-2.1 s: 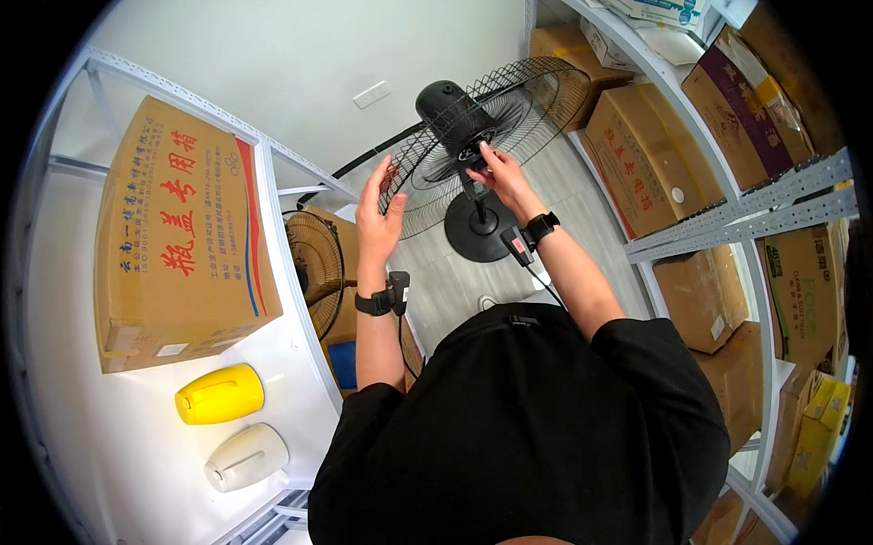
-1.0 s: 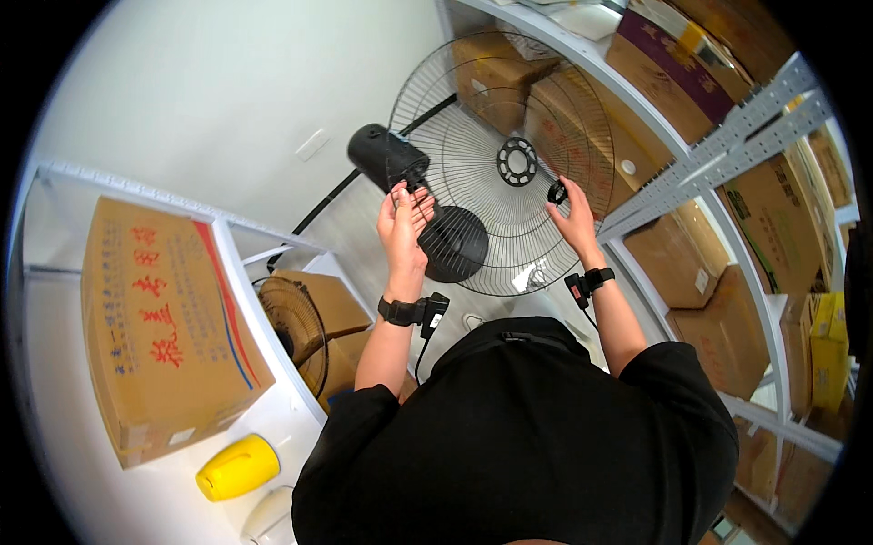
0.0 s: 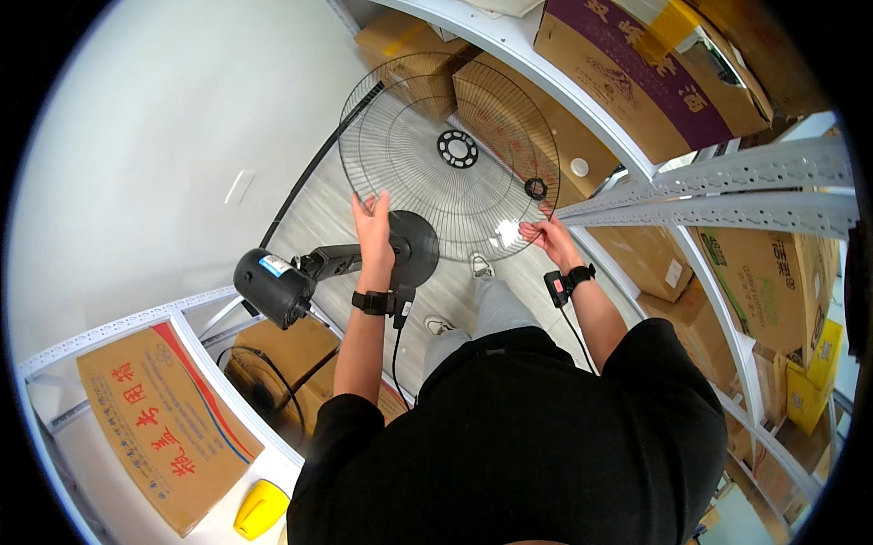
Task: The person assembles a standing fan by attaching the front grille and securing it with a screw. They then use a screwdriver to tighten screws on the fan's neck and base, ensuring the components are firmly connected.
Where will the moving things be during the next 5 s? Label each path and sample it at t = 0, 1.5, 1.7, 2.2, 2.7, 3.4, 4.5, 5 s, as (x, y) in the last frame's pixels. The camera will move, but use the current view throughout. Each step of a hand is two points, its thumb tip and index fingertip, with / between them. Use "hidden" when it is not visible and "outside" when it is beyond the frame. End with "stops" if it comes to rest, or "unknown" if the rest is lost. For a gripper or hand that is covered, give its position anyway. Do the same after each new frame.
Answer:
black pedestal fan body: (331, 262) (331, 262) (331, 262) (331, 262) (331, 262) (358, 296) (384, 333) (401, 314)
round black wire rear grille: (456, 151) (527, 87) stops
black plastic locking nut: (536, 188) (559, 132) stops
gray and white screwdriver: hidden (370, 455) (370, 455) (370, 455) (370, 455) (368, 454) (373, 351) (366, 322)
left hand: (380, 197)/(361, 194) (414, 305)/(412, 299) (399, 327)/(398, 321) (379, 437)/(386, 435) (374, 443)/(382, 446) (372, 440)/(370, 443) (385, 344)/(361, 345) (383, 316)/(359, 317)
right hand: (536, 224)/(537, 211) (519, 163)/(513, 167) (478, 226)/(475, 229) (428, 321)/(429, 314) (330, 258)/(321, 233) (338, 295)/(329, 267) (391, 327)/(369, 326) (393, 317)/(378, 287)

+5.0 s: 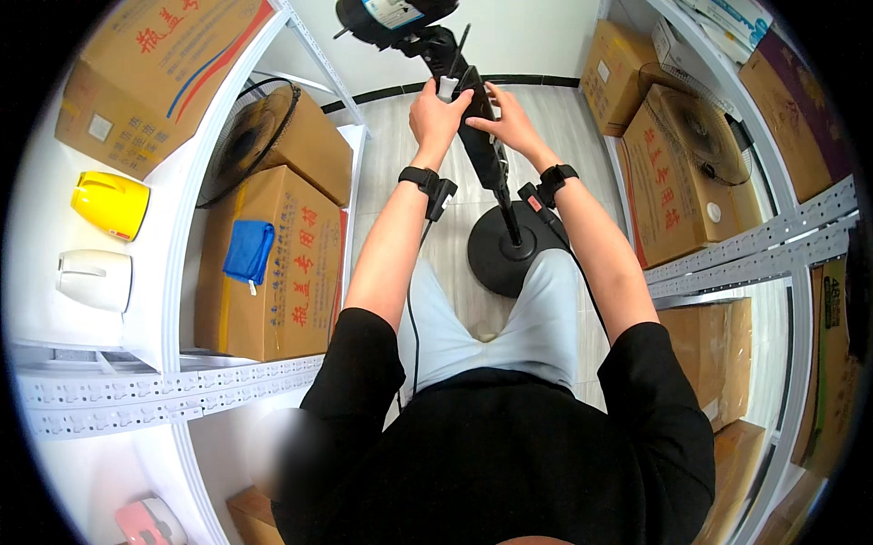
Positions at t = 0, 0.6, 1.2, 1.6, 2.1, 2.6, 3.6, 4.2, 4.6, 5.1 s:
black pedestal fan body: (479, 129) (530, 139) (486, 140) (493, 130) (494, 140) (491, 140) (480, 135) (476, 130) stops
gray and white screwdriver: (446, 87) (525, 88) (462, 110) (468, 117) (468, 122) (469, 126) (480, 202) (524, 215) (516, 230) (504, 224)
left hand: (471, 94)/(442, 84) (539, 109)/(523, 77) (483, 123)/(462, 85) (491, 125)/(466, 96) (496, 130)/(468, 97) (476, 145)/(461, 96) (499, 204)/(472, 181) (483, 196)/(453, 174) (477, 203)/(469, 174) (475, 201)/(465, 174)
right hand: (470, 122)/(487, 82) (532, 123)/(539, 105) (479, 139)/(479, 110) (491, 144)/(490, 114) (491, 145)/(499, 123) (516, 205)/(515, 194) (482, 236)/(490, 213) (529, 238)/(529, 233) (522, 245)/(525, 247) (508, 235)/(515, 230)

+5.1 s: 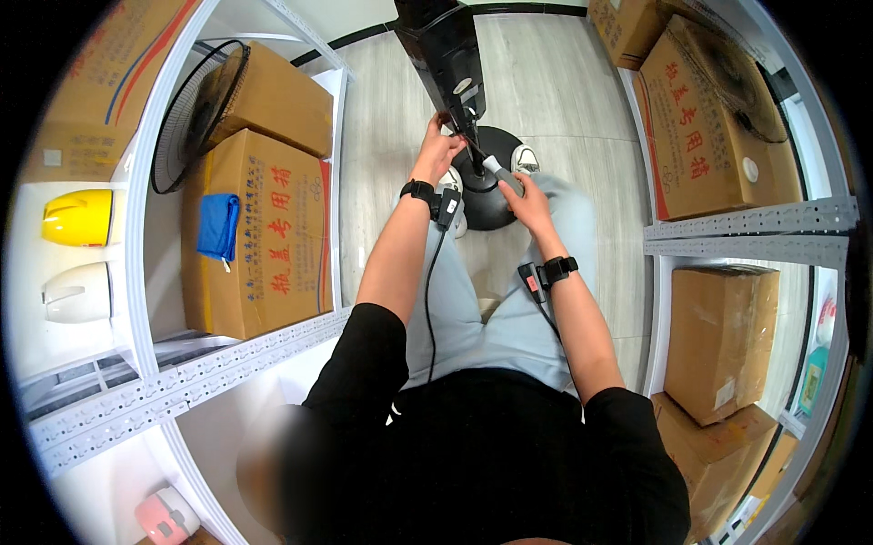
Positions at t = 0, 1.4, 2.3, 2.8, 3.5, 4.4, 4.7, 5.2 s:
left hand: (459, 142)/(446, 111) (471, 135)/(473, 135) stops
right hand: (500, 182)/(511, 175) (508, 181)/(507, 178) (518, 173)/(506, 175) stops

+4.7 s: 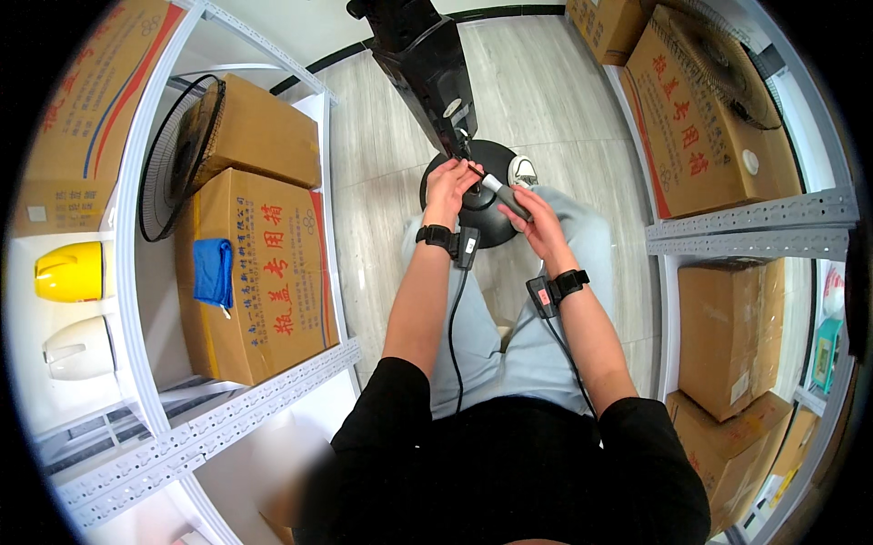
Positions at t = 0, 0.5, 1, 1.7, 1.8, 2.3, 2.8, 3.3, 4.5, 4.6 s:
gray and white screwdriver: (494, 185) (495, 187) (511, 193) (547, 107) (544, 88) (522, 51) (527, 55) (528, 54) (527, 51) (533, 56)
left hand: (465, 159)/(462, 159) (462, 161)/(464, 158) (455, 158)/(461, 154) (389, 112)/(398, 100) (373, 79)/(375, 67) (437, 35)/(408, 25) stops
right hand: (520, 195)/(510, 188) (518, 195)/(508, 192) (532, 206)/(526, 199) (582, 139)/(574, 121) (581, 120)/(571, 102) (562, 75)/(555, 58) (566, 85)/(556, 66) (569, 75)/(556, 65) (565, 92)/(564, 63) (563, 96)/(561, 72)

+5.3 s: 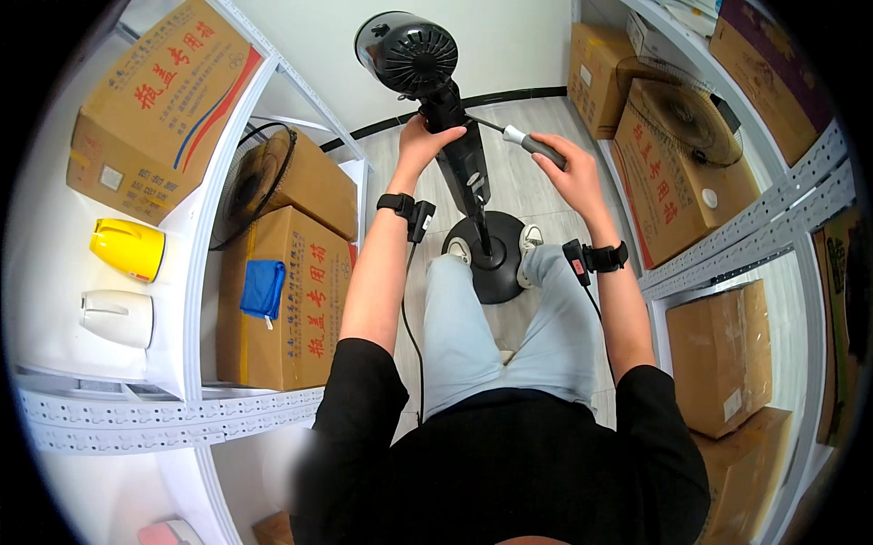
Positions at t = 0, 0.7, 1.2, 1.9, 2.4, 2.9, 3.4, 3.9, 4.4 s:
gray and white screwdriver: (516, 135) (517, 137) (510, 147) (517, 141) (516, 137) (513, 147) (520, 139) (515, 153) (521, 164)
right hand: (538, 158)/(536, 138) (536, 159)/(537, 139) (525, 176)/(526, 155) (537, 168)/(533, 149) (535, 161)/(533, 140) (529, 172)/(529, 151) (539, 165)/(536, 143) (534, 178)/(536, 156) (535, 195)/(542, 171)

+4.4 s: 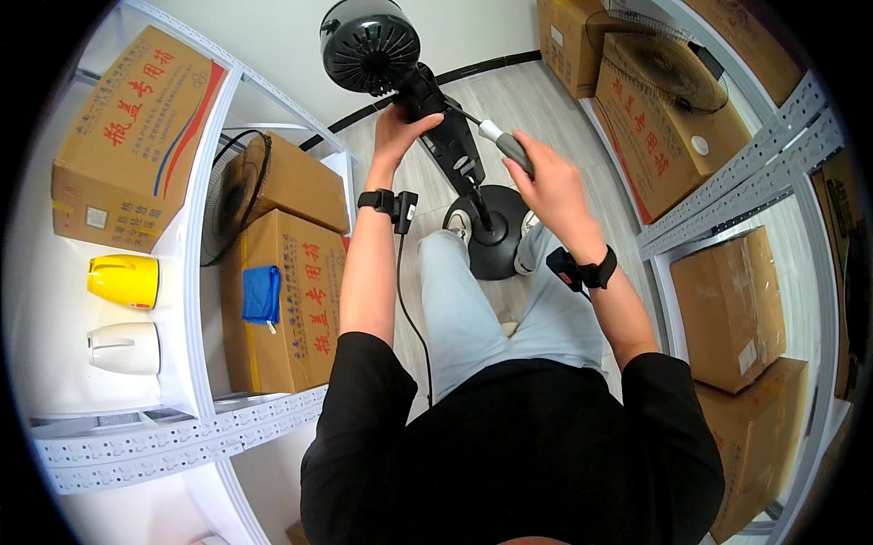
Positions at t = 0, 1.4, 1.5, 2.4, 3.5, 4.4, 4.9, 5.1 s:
left hand: (438, 119)/(423, 106) (449, 93)/(465, 103) (450, 91)/(465, 103) (457, 95)/(463, 101) (462, 96)/(466, 102) (463, 98)/(465, 101) (461, 99)/(463, 101) (452, 99)/(458, 102)
right hand: (511, 162)/(514, 136) (494, 150)/(517, 127) (494, 152)/(514, 129) (506, 150)/(521, 132) (515, 146)/(525, 129) (515, 150)/(525, 129) (511, 152)/(523, 126) (504, 157)/(518, 137)

